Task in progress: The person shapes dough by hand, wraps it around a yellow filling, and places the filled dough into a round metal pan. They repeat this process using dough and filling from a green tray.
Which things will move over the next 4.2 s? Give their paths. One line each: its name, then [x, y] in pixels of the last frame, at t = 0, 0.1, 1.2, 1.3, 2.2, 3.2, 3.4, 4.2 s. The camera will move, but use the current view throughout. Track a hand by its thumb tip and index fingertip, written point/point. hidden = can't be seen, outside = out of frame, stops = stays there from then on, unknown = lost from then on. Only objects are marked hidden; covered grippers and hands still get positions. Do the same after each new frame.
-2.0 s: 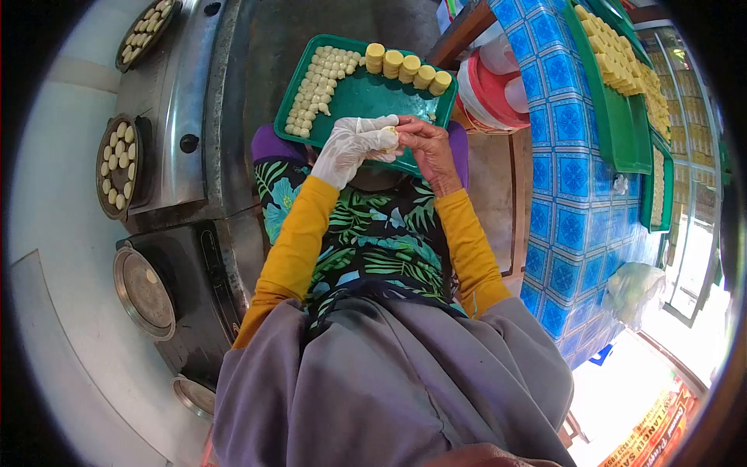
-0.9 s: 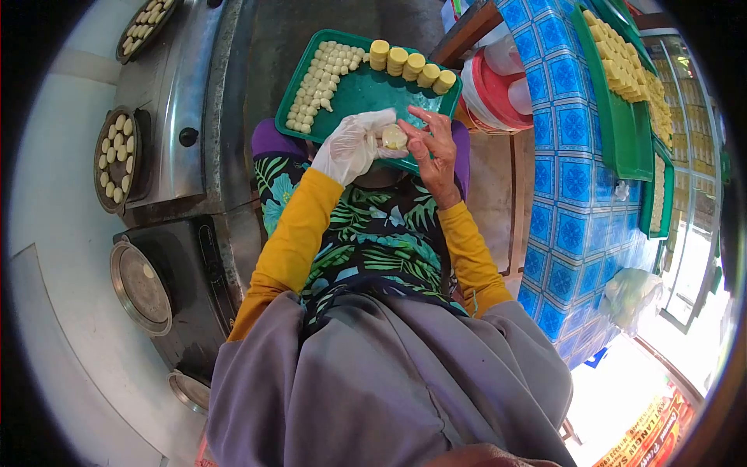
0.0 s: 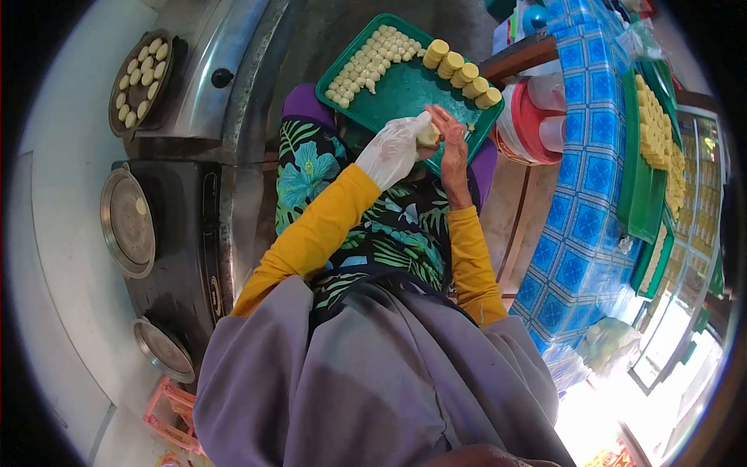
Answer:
left hand: [433, 134]/[435, 130] [431, 127]/[440, 127] [443, 143]/[449, 132] [441, 140]/[447, 130] [403, 88]/[437, 97] [426, 107]/[443, 103] [436, 116]/[446, 106] [433, 133]/[413, 98]
right hand: [458, 123]/[429, 106] [465, 120]/[437, 104] [445, 132]/[440, 132] [449, 134]/[440, 134] [431, 169]/[411, 128] [433, 139]/[473, 111] [435, 144]/[472, 118] [455, 128]/[463, 107]

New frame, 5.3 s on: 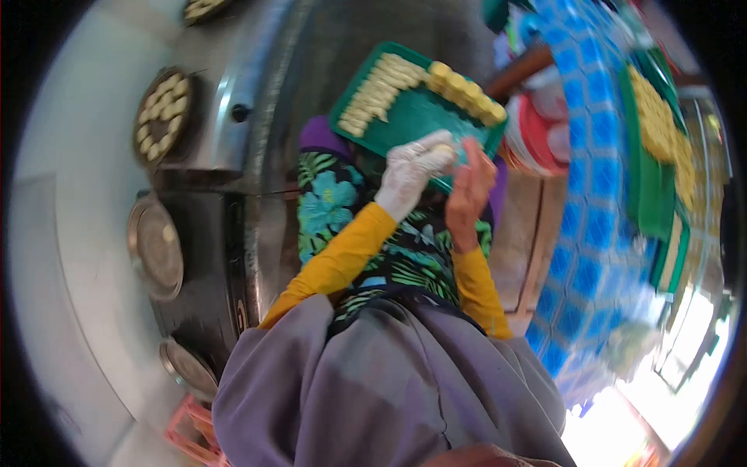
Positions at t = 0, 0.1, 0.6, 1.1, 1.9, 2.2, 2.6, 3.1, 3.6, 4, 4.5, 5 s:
filled dough ball: [441, 153] [423, 143] [152, 122] [143, 117] hidden hidden hidden hidden hidden hidden hidden hidden
pale dough piece: [382, 116] [382, 116] [382, 116] [382, 116] [382, 116] [379, 112] [416, 134] [431, 144] [426, 148] [422, 152] [422, 147] [426, 146]
left hand: [447, 151]/[447, 133] [423, 138]/[426, 124] [158, 119]/[149, 114] [148, 129]/[146, 126] [158, 125]/[160, 119] [157, 107]/[149, 100] [370, 135]/[369, 116] [424, 168]/[427, 141] [432, 160]/[430, 140] [406, 151]/[410, 141] [414, 153]/[411, 137] [437, 172]/[433, 141]
right hand: [464, 162]/[473, 137] [469, 158]/[474, 137] [451, 154]/[448, 145] [448, 154]/[445, 149] [436, 145]/[435, 139] [385, 123]/[380, 111] [425, 127]/[421, 129] [438, 153]/[434, 147] [423, 111]/[407, 91] [423, 115]/[407, 94] [437, 121]/[424, 98] [452, 167]/[433, 151]

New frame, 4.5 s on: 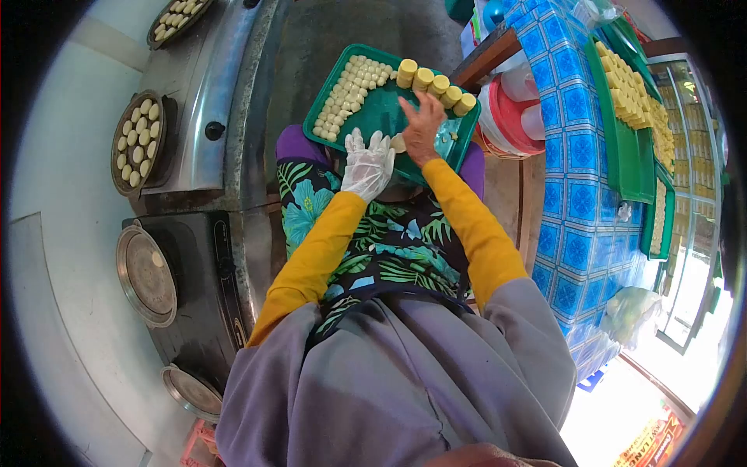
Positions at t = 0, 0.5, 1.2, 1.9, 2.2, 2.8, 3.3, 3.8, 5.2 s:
yellow filling disc: [468, 102] [468, 102] [466, 100] [410, 140] [404, 140] [400, 143] [400, 142] [401, 142] [404, 134]
left hand: [391, 151]/[386, 135] [415, 166]/[408, 137] [390, 143]/[382, 141] [388, 141]/[382, 131] [383, 144]/[378, 128] [388, 141]/[380, 141] [390, 143]/[385, 141] [396, 136]/[392, 130] [399, 121]/[399, 113]
right hand: [409, 117]/[394, 95] [429, 160]/[409, 146] [463, 103]/[468, 86] [412, 146]/[405, 119] [410, 145]/[410, 128] [399, 141]/[404, 135] [402, 138]/[403, 133] [398, 144]/[401, 133] [414, 130]/[409, 130]

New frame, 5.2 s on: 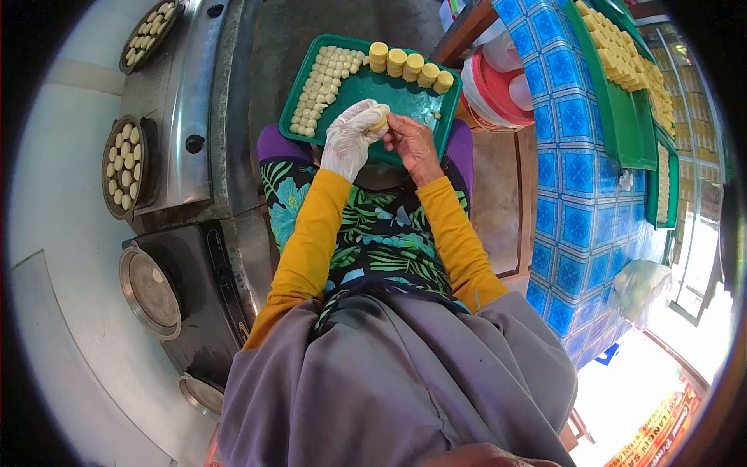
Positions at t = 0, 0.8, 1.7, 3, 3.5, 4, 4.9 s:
pale dough piece: [378, 120] [384, 133] [383, 138] [391, 146] [393, 149] [392, 151] [404, 142]
yellow filling disc: [381, 119] [381, 132] [383, 135] [391, 143] hidden hidden hidden
left hand: [371, 107]/[371, 99] [368, 124]/[377, 115] [383, 136]/[388, 118] [375, 128]/[392, 128] [382, 137]/[392, 131] [384, 133]/[390, 130] [391, 128]/[403, 122]
right hand: [389, 115]/[385, 115] [388, 160]/[379, 145] [395, 148]/[396, 125] [421, 113]/[380, 120] [403, 150]/[397, 133] [404, 147]/[402, 136] [411, 148]/[415, 129]

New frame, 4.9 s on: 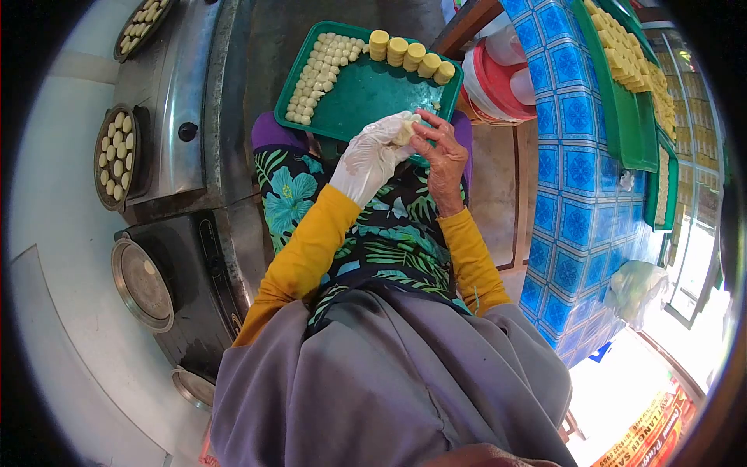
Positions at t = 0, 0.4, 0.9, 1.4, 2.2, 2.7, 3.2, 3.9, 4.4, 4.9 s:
pale dough piece: [404, 132] [404, 136] [407, 137] [393, 129] [387, 129] [360, 118] [361, 116] [380, 123] [377, 124] [393, 118]
left hand: [391, 117]/[403, 111] [395, 125]/[404, 119] [392, 123]/[400, 113] [394, 126]/[396, 117] [393, 128]/[386, 113] [349, 109]/[358, 101] [356, 124]/[357, 103] [376, 122]/[376, 107] [352, 102]/[376, 95] [356, 103]/[383, 87]
right hand: [411, 139]/[415, 119] [407, 138]/[410, 121] [404, 137]/[411, 115] [401, 138]/[403, 123] [402, 135]/[403, 129] [431, 103]/[432, 101] [417, 118]/[415, 115] [394, 122]/[394, 110] [386, 131]/[388, 118] [448, 97]/[427, 63]

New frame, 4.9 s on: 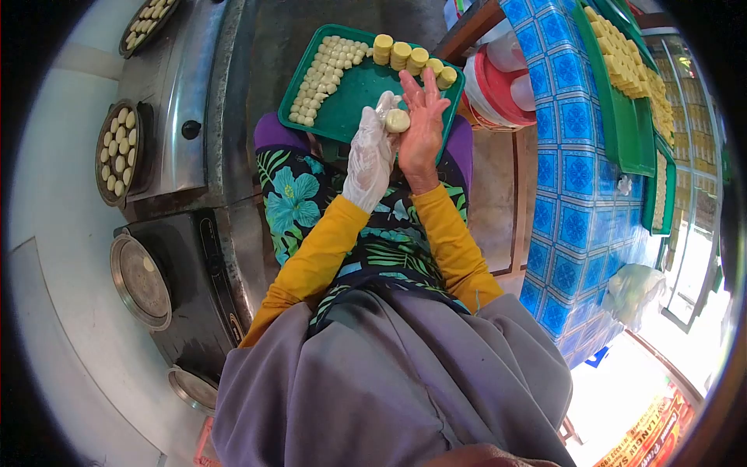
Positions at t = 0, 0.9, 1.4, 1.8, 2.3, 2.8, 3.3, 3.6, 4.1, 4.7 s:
pale dough piece: [397, 120] [388, 132] [388, 127] [396, 132] [391, 130] [375, 124] [348, 129] [310, 135] [100, 172] [104, 168]
left hand: [361, 105]/[387, 91] [384, 113]/[387, 101] [367, 109]/[390, 106] [374, 115]/[392, 110] [374, 114]/[390, 106] [359, 109]/[374, 100] [324, 124]/[341, 115] [291, 137]/[301, 124] [98, 179]/[94, 169] [105, 164]/[104, 166]
right hand: [452, 100]/[430, 67] [384, 145]/[409, 103] [377, 141]/[400, 89] [378, 141]/[399, 89] [384, 138]/[410, 91] [378, 136]/[396, 94] [341, 144]/[353, 88] [294, 157]/[298, 96] [310, 141]/[318, 102] [326, 137]/[329, 114]

